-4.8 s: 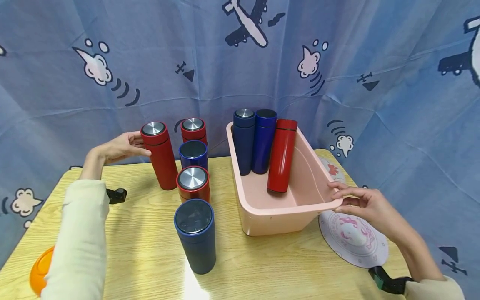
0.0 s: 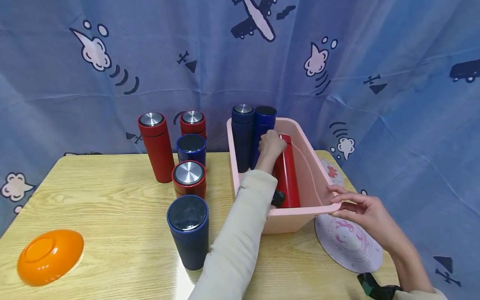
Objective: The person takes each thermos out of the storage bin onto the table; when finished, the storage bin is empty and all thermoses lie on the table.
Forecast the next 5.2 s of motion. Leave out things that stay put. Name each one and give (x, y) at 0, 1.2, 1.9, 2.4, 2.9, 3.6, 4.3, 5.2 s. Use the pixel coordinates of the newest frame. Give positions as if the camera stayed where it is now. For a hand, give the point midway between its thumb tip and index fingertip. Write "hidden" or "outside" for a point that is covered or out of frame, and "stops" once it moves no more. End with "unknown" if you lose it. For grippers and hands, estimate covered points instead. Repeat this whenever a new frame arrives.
glossy red thermos: hidden (287, 174) (297, 174) (305, 181) (307, 185) (311, 192) (310, 187) (309, 184)

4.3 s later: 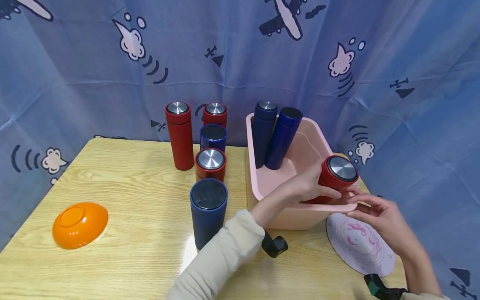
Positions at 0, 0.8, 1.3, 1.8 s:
glossy red thermos: (332, 180) (345, 155) (322, 132) (297, 108)
left hand: (347, 178) (365, 145) unknown

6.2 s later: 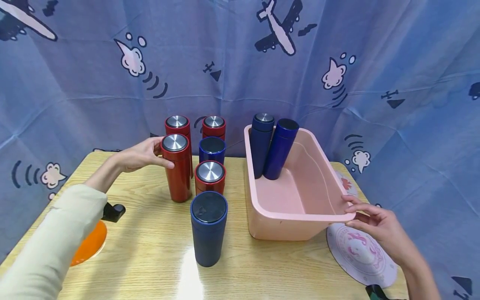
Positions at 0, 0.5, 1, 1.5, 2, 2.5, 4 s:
left hand: (186, 156) (188, 156) (186, 154) (186, 158) (163, 152) (147, 141) (301, 46)

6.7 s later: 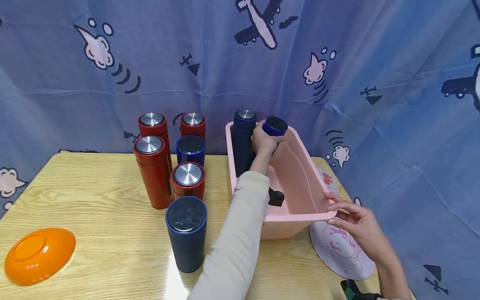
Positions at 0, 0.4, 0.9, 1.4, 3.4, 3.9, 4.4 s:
glossy blue thermos: (267, 143) (269, 142) (286, 131) (308, 144) hidden hidden hidden
left hand: (283, 128) (287, 123) (308, 106) (338, 102) unknown

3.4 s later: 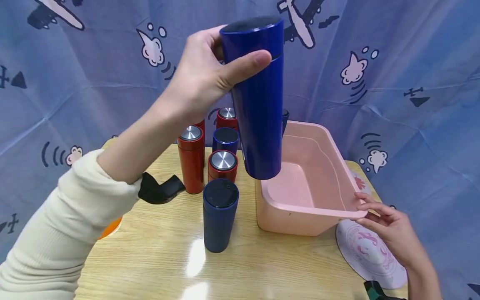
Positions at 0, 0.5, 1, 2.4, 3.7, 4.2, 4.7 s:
glossy blue thermos: hidden hidden hidden (181, 183) (191, 183) stops

